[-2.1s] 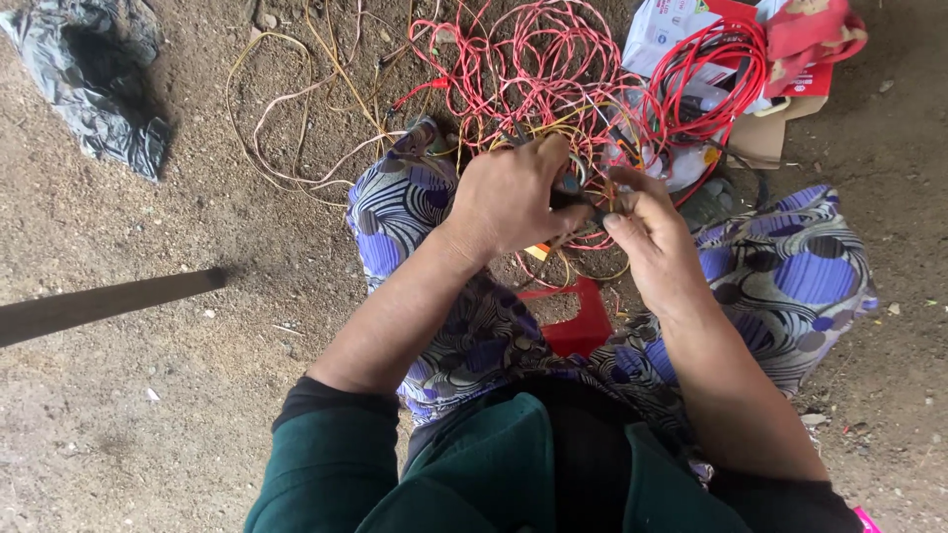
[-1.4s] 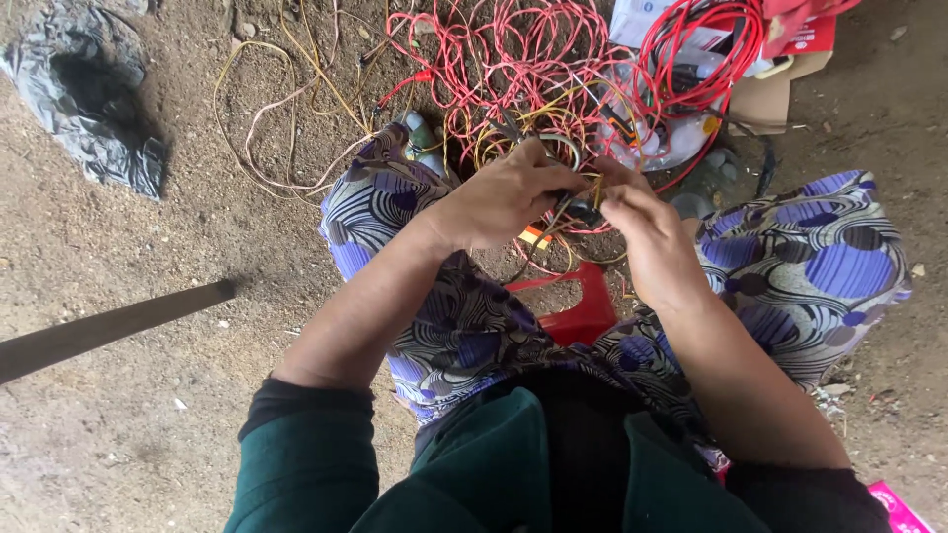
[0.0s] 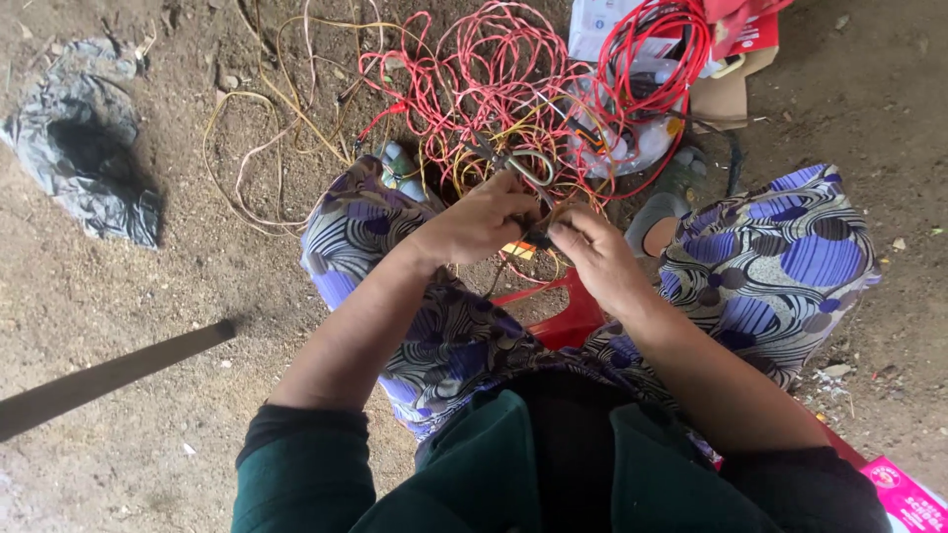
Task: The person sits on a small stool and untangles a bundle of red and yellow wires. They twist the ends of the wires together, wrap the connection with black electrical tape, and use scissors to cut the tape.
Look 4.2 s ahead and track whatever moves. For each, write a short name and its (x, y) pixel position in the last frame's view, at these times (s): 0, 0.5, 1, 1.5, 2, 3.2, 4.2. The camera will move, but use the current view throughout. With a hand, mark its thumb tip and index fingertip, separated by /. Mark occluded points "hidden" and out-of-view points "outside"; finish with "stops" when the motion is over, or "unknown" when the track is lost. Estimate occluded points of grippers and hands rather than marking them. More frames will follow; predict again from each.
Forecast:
roll of black electrical tape: hidden hidden hidden hidden (518, 245) (502, 256) hidden
yellow wire: (548, 222) (551, 228) (558, 236) (556, 236) (550, 247) (533, 267) (514, 234)
left hand: (518, 222)/(541, 214) (527, 231)/(540, 227) (533, 233)/(543, 228) (532, 241)/(544, 230) (526, 253)/(547, 246) (509, 256)/(517, 269) (484, 245)/(488, 244)
right hand: (556, 226)/(549, 236) (553, 239)/(557, 252) (564, 252)/(564, 262) (548, 246)/(548, 253) (546, 251)/(545, 261) (535, 307)/(528, 299) (509, 173)/(500, 147)

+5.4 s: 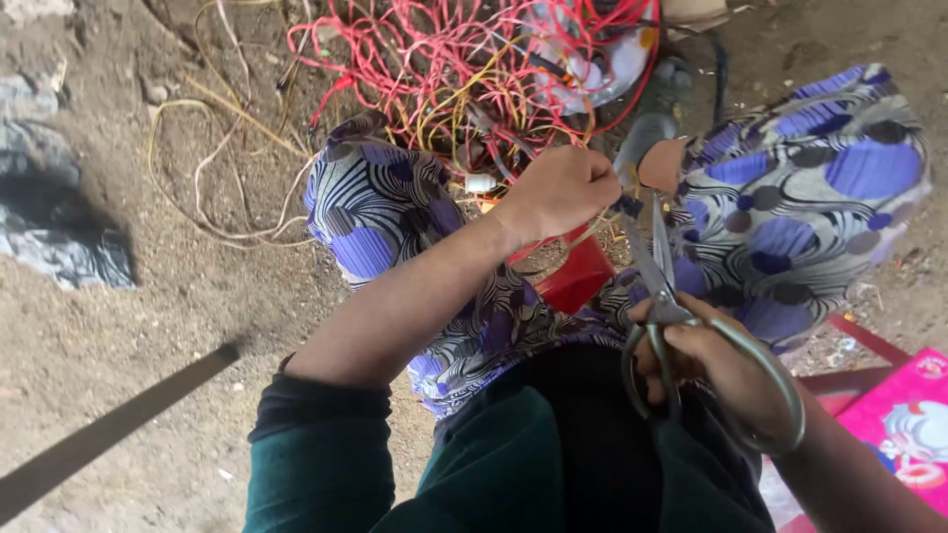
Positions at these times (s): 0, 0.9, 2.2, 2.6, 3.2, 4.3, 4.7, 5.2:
large metal scissors with pale green handles: (670, 314) (653, 287) (665, 302) (726, 229) (659, 193) (587, 218) (589, 215) (595, 213)
yellow wire: (619, 200) (638, 178) (621, 197) (621, 197) (581, 210) (546, 232) (548, 235) (551, 242)
left hand: (607, 188)/(591, 201) (627, 180)/(623, 193) (612, 190)/(615, 195) (600, 187)/(609, 188) (571, 204)/(575, 203) (531, 223)/(540, 230) (530, 228)/(541, 240) (551, 242)/(545, 243)
right hand: (675, 334)/(634, 316) (628, 290)/(613, 273) (634, 315)/(629, 284) (663, 231)/(697, 195) (620, 225)/(619, 182) (544, 258)/(550, 208) (544, 255)/(558, 203) (547, 256)/(559, 207)

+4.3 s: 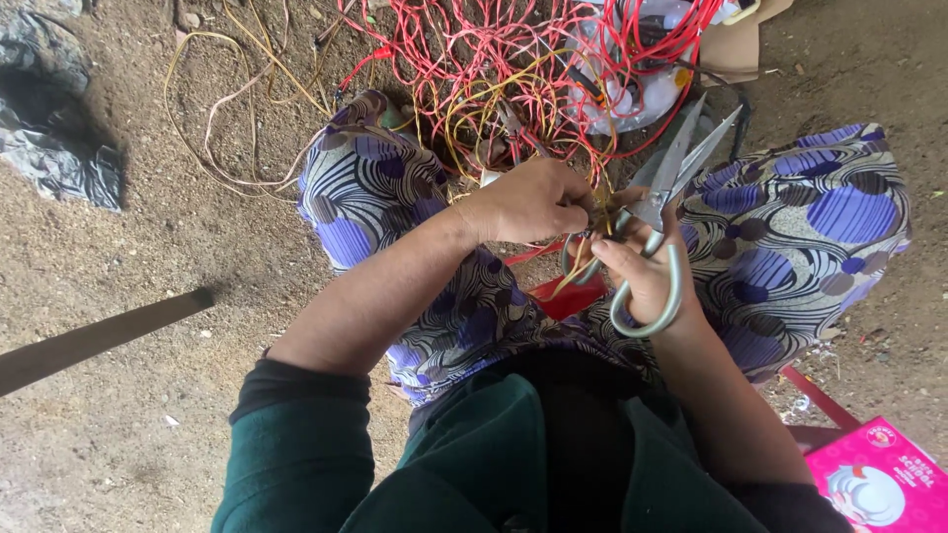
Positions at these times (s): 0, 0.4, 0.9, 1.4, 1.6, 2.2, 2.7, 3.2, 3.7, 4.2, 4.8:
large metal scissors with pale green handles: (652, 215) (649, 215) (650, 216) (691, 193) (705, 156) (672, 82) (662, 69) (646, 47) stops
roll of black electrical tape: hidden hidden hidden hidden hidden (530, 153) (543, 164) (545, 177) (547, 116) (547, 106) (543, 106)
yellow wire: (595, 225) (596, 229) (596, 237) (586, 233) (591, 220) (570, 160) (574, 185) (570, 197) (569, 173) (552, 173) (542, 173)
left hand: (582, 214)/(586, 224) (582, 218)/(587, 233) (599, 235)/(590, 236) (585, 218)/(584, 220) (586, 218)/(579, 220) (557, 173)/(558, 171) (546, 189)/(568, 178) (545, 200)/(567, 177) (570, 159)/(576, 64) (574, 152)/(559, 56) (568, 146)/(544, 80)
right hand: (591, 249)/(606, 203) (589, 246)/(611, 201) (588, 249)/(607, 207) (645, 206)/(643, 186) (661, 167)/(680, 137) (652, 101)/(677, 78) (614, 65)/(595, 34) (591, 205)/(585, 177) (586, 186)/(582, 172) (572, 174)/(570, 170) (563, 177)/(552, 165)

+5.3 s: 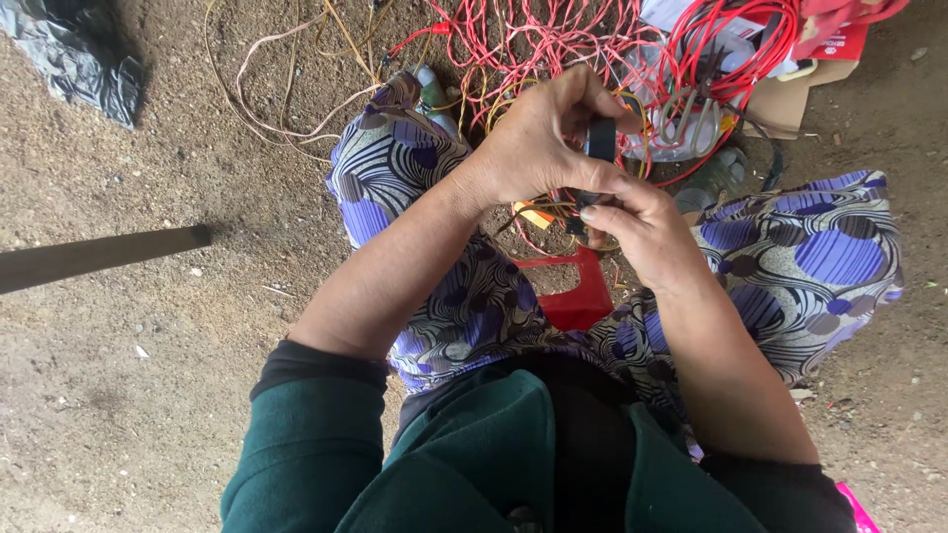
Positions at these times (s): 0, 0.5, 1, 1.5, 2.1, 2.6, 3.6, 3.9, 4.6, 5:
large metal scissors with pale green handles: (690, 101) (690, 101) (690, 101) (690, 101) (690, 101) (690, 101) (690, 101) (690, 101) (693, 130) (698, 145)
roll of black electrical tape: (600, 142) (625, 193) (565, 217) (578, 235) (634, 234) (647, 237) (640, 246) (645, 254) (654, 179) (664, 135)
yellow wire: (575, 210) (606, 216) (609, 181) (611, 186) (609, 192) (612, 201) (618, 198) (611, 205) (607, 157) (612, 138)
left hand: (619, 187)/(615, 123) (649, 245)/(657, 161) (589, 169)/(603, 152) (598, 201)/(604, 183) (617, 185)/(615, 190) (621, 192)/(613, 200) (628, 187)/(620, 206) (622, 201)/(611, 217) (615, 138)/(609, 162) (618, 115)/(614, 141)
right hand: (590, 215)/(583, 196) (578, 214)/(595, 187) (620, 187)/(617, 184) (637, 203)/(637, 185) (645, 253)/(635, 247) (676, 246)/(654, 245) (612, 257)/(643, 252) (615, 268)/(650, 253) (677, 147)/(701, 140) (685, 157)/(700, 146)

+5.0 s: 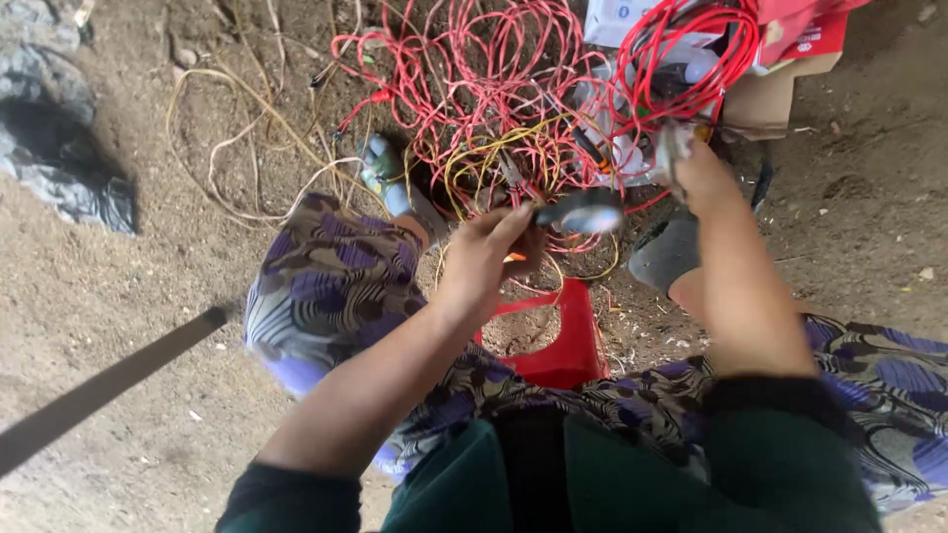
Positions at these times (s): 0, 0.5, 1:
large metal scissors with pale green handles: (674, 148) (661, 332) (659, 340)
roll of black electrical tape: (588, 213) (626, 197) hidden
yellow wire: (533, 225) (592, 223) (614, 237)
left hand: (531, 206)/(540, 222) (593, 211)/(596, 228) (615, 238)/(613, 242)
right hand: (661, 165)/(679, 145) (682, 351)/(657, 342) (676, 341)/(653, 369)

